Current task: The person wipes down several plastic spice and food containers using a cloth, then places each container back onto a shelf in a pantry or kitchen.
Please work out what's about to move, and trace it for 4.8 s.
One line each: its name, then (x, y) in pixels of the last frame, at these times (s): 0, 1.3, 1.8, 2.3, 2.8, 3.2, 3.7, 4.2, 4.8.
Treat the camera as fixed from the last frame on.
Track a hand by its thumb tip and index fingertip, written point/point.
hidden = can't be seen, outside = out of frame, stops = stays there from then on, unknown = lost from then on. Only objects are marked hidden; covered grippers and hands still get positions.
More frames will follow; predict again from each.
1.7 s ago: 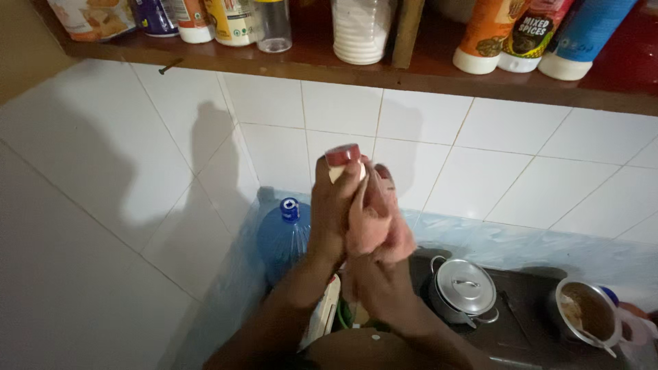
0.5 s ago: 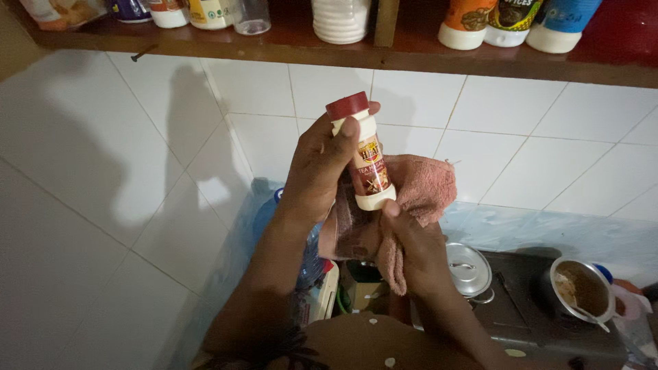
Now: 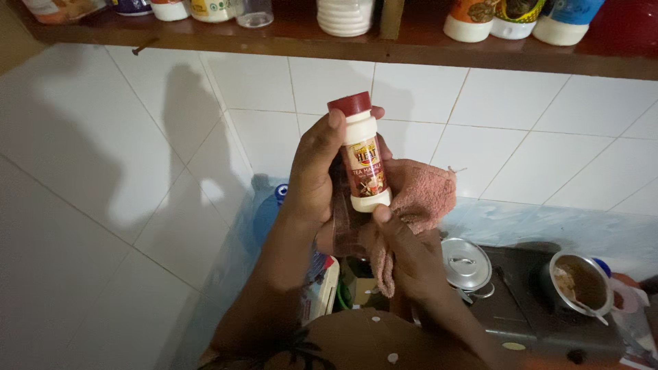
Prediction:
white tea masala bottle with maroon cap: (362, 152) (357, 148) (348, 152) (303, 156) (309, 156) (300, 158) (312, 154) (326, 149) (343, 144)
pink cloth: (405, 203) (401, 204) (396, 203) (389, 198) (388, 201) (392, 203) (422, 185) (377, 170) (373, 199)
left hand: (331, 116)/(379, 112) (327, 111)/(364, 117) (307, 99)/(362, 109) (257, 95)/(317, 118) (264, 99)/(335, 106) (264, 101)/(319, 118) (280, 96)/(332, 100) (337, 120)/(351, 108) (330, 120)/(342, 105)
right hand: (385, 214)/(375, 198) (369, 211)/(363, 200) (364, 216)/(355, 215) (387, 202)/(371, 238) (386, 204)/(371, 234) (396, 206)/(376, 234) (417, 204)/(393, 209) (352, 215)/(351, 178) (359, 233)/(359, 184)

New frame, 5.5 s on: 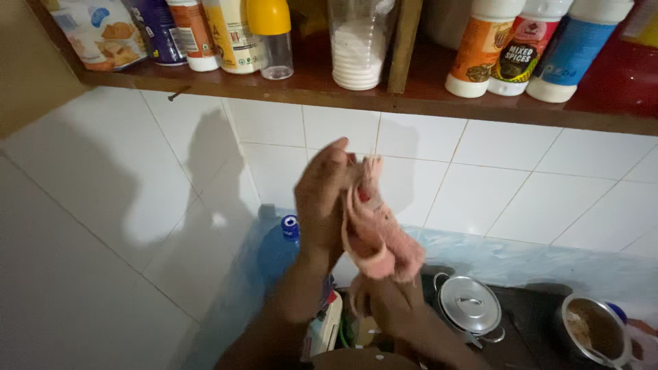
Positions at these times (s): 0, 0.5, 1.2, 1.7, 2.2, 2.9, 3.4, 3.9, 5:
white tea masala bottle with maroon cap: (353, 170) (359, 205) (343, 170) (329, 199) (323, 197) (336, 193) (346, 191) (329, 195) (337, 205)
pink cloth: (377, 228) (400, 228) (375, 235) (379, 237) (392, 229) (387, 214) (395, 214) (384, 227) (383, 231)
left hand: (336, 160)/(347, 147) (342, 170)/(350, 156) (346, 175)/(348, 155) (305, 174)/(320, 158) (299, 173)/(322, 169) (347, 200)/(355, 180) (346, 192)/(348, 178) (308, 169)/(318, 156) (320, 175)/(322, 161)
right hand: (367, 262)/(368, 225) (390, 261)/(392, 236) (367, 259)/(364, 231) (370, 250)/(361, 242) (428, 214)/(391, 203) (370, 236)/(370, 209) (374, 240)/(381, 225) (374, 236)/(358, 239) (359, 229)/(361, 214)

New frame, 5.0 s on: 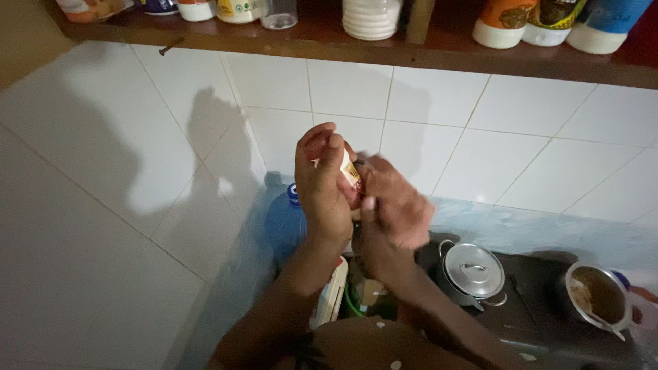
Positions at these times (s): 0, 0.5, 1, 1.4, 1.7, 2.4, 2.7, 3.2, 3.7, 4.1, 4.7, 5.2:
white tea masala bottle with maroon cap: (347, 173) (345, 173) (350, 167) (324, 146) (345, 179) (342, 179) (345, 185) (346, 168) (355, 192) (362, 210) (281, 81) outside
pink cloth: (397, 201) (393, 201) (402, 188) (371, 207) (384, 210) (391, 208) (384, 219) (427, 178) (377, 168) (375, 170) (359, 211) (355, 214)
left hand: (330, 139)/(332, 125) (338, 142)/(330, 122) (345, 145)/(332, 123) (346, 152)/(332, 128) (366, 166)/(358, 161) (376, 165)/(362, 162) (378, 184)/(372, 164) (361, 177)/(350, 154) (368, 211)/(362, 198) (367, 222)/(362, 199) (309, 93)/(272, 37) outside
right hand: (370, 198)/(374, 183) (384, 182)/(388, 158) (377, 195)/(377, 177) (351, 190)/(361, 163) (353, 203)/(366, 186) (354, 196)/(365, 178) (339, 233)/(347, 212) (381, 203)/(393, 178) (353, 199)/(349, 190) (372, 183)/(356, 204) (369, 190)/(341, 196) (358, 201)/(333, 199)

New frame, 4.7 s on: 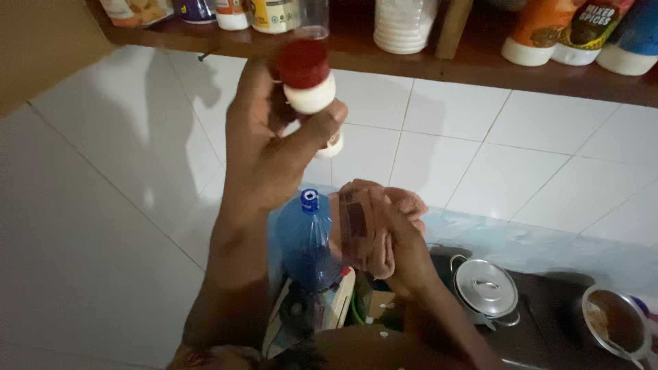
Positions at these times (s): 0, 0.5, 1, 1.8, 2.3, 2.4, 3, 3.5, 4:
white tea masala bottle with maroon cap: (313, 100) outside outside outside outside outside outside outside outside
pink cloth: (374, 223) (369, 226) (372, 227) (381, 225) (381, 228) (384, 228) (386, 231) (386, 232) (385, 238)
left hand: (339, 112)/(307, 59) outside outside (356, 14)/outside (355, 29)/(344, 8) (357, 32)/(345, 10) (376, 41)/(351, 11) (382, 45)/(349, 11) (386, 55)/(351, 17)
right hand: (385, 203)/(357, 207) (373, 213)/(348, 210) (377, 217)/(353, 213) (382, 213)/(362, 208) (382, 213)/(363, 208) (382, 214)/(364, 209) (383, 220)/(366, 214) (383, 227)/(368, 220) (384, 229)/(371, 225)

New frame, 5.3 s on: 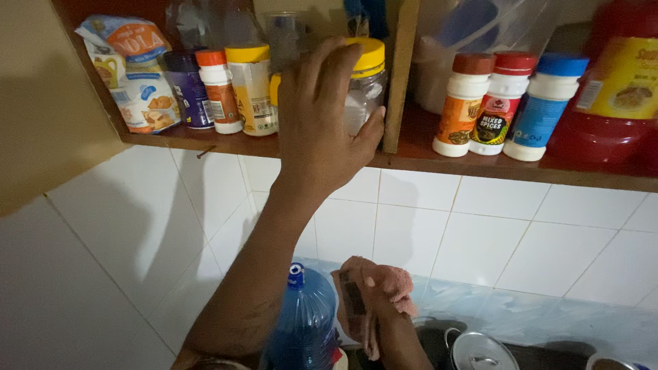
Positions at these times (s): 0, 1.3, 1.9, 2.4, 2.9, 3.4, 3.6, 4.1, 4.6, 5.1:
pink cloth: (370, 295) (372, 293) (387, 285) (403, 269) (444, 253) (400, 239) (357, 283) (377, 276) (407, 259) (406, 233)
clear jar of white powder with yellow lid: (363, 88) (349, 93) (318, 199) (349, 243) (322, 236) (355, 247) (335, 221) (342, 241) (356, 262) (364, 280)
left hand: (376, 113)/(356, 50) (374, 106)/(321, 69) (318, 206)/(276, 160) (351, 249)/(332, 198) (328, 229)/(323, 200) (343, 238)/(348, 204) (342, 244)/(332, 204) (361, 250)/(332, 210) (356, 268)/(334, 223) (360, 282)/(347, 235)
right hand: (372, 288)/(363, 304) (369, 280)/(356, 301) (392, 281)/(367, 301) (375, 270)/(359, 305) (422, 270)/(391, 294) (365, 284)/(376, 204) (319, 294)/(328, 249) (343, 275)/(355, 236) (355, 267)/(374, 239) (424, 248)/(394, 250)

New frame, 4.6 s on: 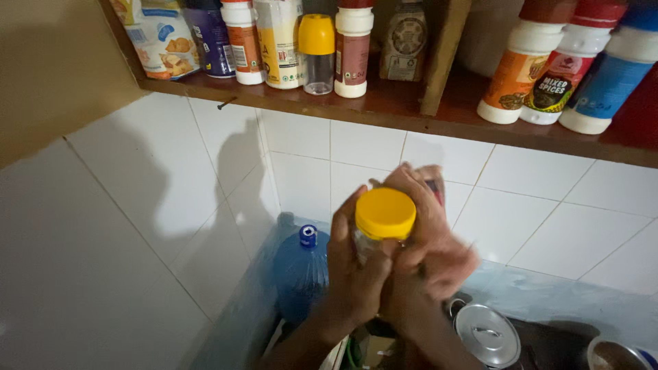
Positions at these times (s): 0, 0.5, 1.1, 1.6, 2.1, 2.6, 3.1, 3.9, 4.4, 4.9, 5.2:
pink cloth: (436, 231) (435, 204) (436, 210) (425, 207) (430, 208) (429, 202) (436, 186) (395, 194) (429, 187) (415, 210) (399, 214)
clear jar of white powder with yellow lid: (383, 230) (389, 250) (386, 263) (382, 240) (387, 269) (380, 257) (376, 220) (380, 251) (362, 231) (365, 212) (350, 206)
left hand: (386, 236)/(362, 188) (388, 251)/(374, 202) (384, 281)/(383, 216) (406, 282)/(347, 197) (386, 283)/(406, 262) (387, 283)/(387, 227) (380, 244)/(357, 196) (381, 275)/(378, 223) (372, 270)/(364, 204) (375, 229)/(359, 181) (363, 219)/(346, 178)
right hand: (378, 235)/(401, 207) (454, 221)/(419, 221) (398, 229)/(397, 192) (384, 227)/(386, 209) (393, 223)/(388, 198) (390, 219)/(381, 196) (385, 205)/(378, 189) (380, 195)/(366, 205) (452, 168)/(411, 170) (383, 228)/(397, 193) (369, 243)/(375, 224)

